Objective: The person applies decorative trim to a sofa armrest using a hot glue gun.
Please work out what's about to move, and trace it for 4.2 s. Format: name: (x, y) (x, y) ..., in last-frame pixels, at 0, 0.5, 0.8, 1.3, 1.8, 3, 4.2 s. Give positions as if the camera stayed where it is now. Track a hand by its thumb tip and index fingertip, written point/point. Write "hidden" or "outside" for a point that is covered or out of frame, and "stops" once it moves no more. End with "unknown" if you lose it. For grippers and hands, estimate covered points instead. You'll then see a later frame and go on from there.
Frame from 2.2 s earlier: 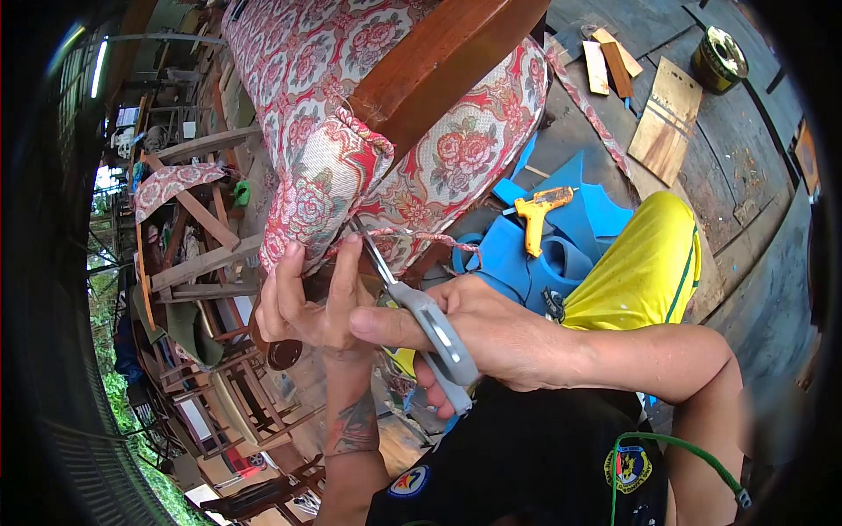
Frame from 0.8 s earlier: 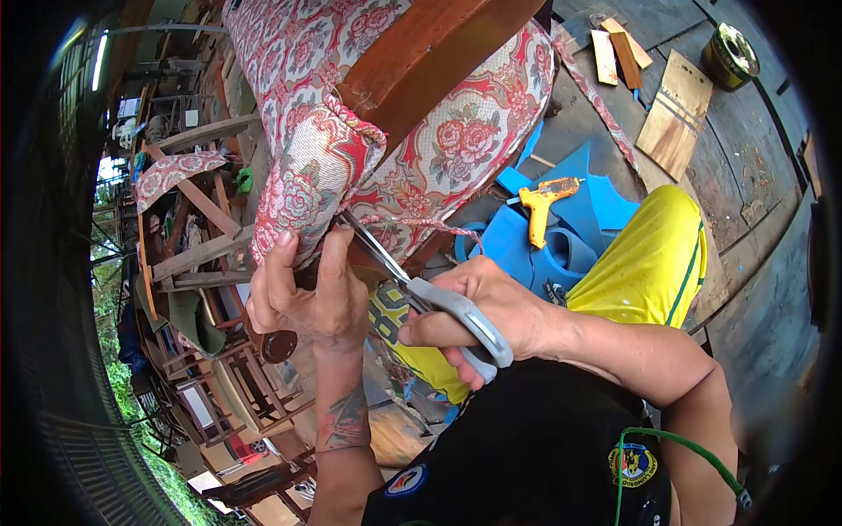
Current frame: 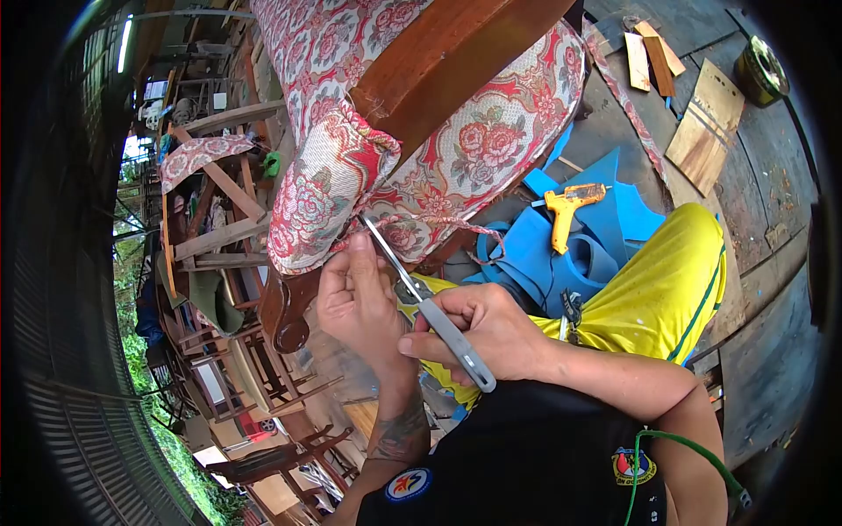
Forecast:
grey-handled scissors: (432, 310) (429, 295) (441, 303) (633, 252) (682, 176) (680, 192) (671, 249)
red floral trim cord: (375, 221) (368, 219) (370, 221) (354, 233) (350, 237) (346, 247) (336, 262)
left hand: (356, 238)/(371, 251) (357, 237)/(369, 252) (353, 234)/(365, 249) (363, 245)/(356, 240) (343, 245)/(345, 240) (335, 248)/(346, 230) (356, 262)/(342, 269)
right hand: (405, 347)/(422, 341) (402, 328)/(419, 331) (422, 339)/(438, 343) (622, 322)/(638, 279) (668, 190)/(683, 197) (681, 210)/(691, 196) (357, 211)/(369, 198)

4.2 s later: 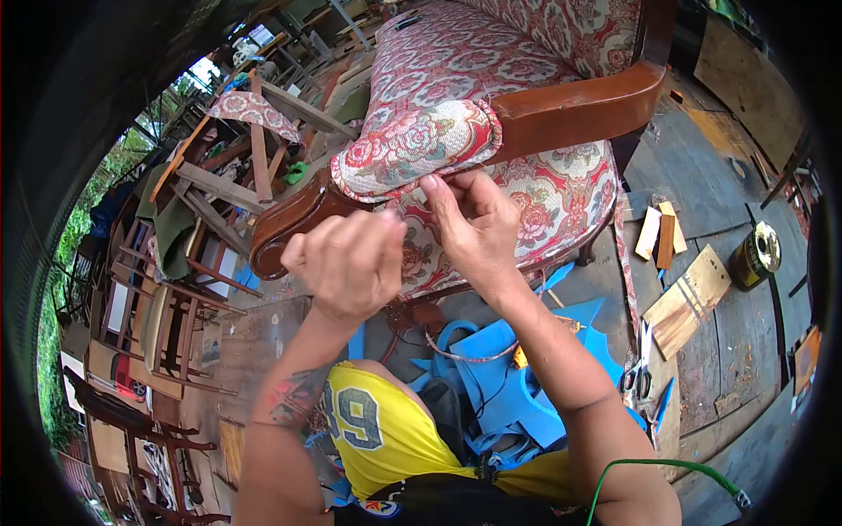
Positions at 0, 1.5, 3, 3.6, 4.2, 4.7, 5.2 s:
yellow hot glue gun: (539, 345) (544, 328) (666, 229) (549, 261) (507, 268) (483, 261) (479, 255)
red floral trim cord: (410, 188) (435, 196) (408, 191) (405, 191) (394, 201) stops
left hand: (395, 226)/(392, 213) (423, 247)/(410, 245) (404, 200)/(425, 199) (416, 194)/(423, 198) (415, 215)/(413, 220) (396, 217)/(392, 219) (395, 220)/(391, 218)
right hand: (426, 185)/(437, 186) (517, 345)/(561, 328) (600, 242)/(611, 206) (513, 309)/(512, 264) (483, 315)/(490, 282) (458, 310)/(471, 279) (460, 300)/(460, 278)

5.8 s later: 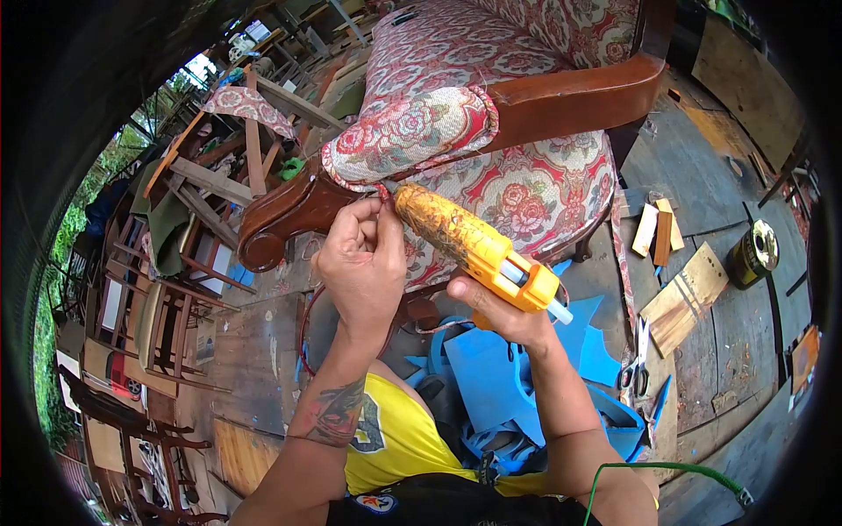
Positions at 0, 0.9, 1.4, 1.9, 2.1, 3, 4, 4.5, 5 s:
yellow hot glue gun: (474, 247) (477, 248) (477, 247) (476, 245) (478, 245) (481, 247) (479, 254) (478, 255) (465, 262)

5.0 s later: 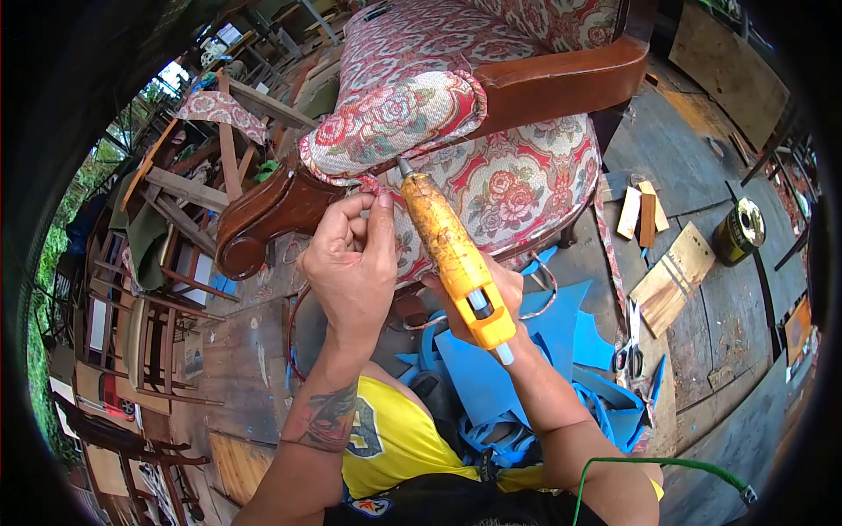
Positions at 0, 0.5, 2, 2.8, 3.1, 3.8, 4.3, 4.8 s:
right hand: (430, 286)/(444, 256) (429, 281)/(445, 248) (427, 282)/(441, 247) (430, 287)/(444, 252) (434, 287)/(452, 252) (430, 286)/(459, 246) stops

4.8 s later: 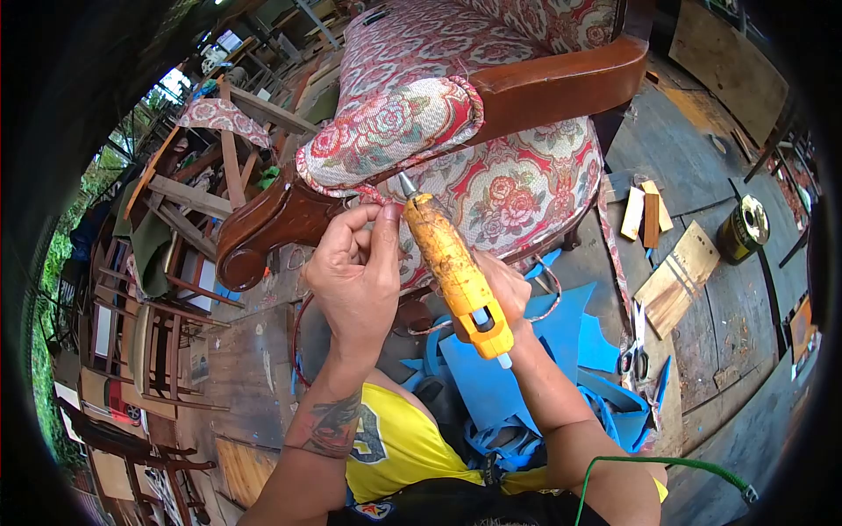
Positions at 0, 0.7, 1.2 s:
yellow hot glue gun: (455, 272) (541, 266) (644, 261)
left hand: (390, 214)/(388, 213) (386, 202)/(392, 201) (374, 225)/(376, 212)
right hand: (435, 291)/(460, 256) (487, 269)/(501, 250) (623, 273)/(669, 274)

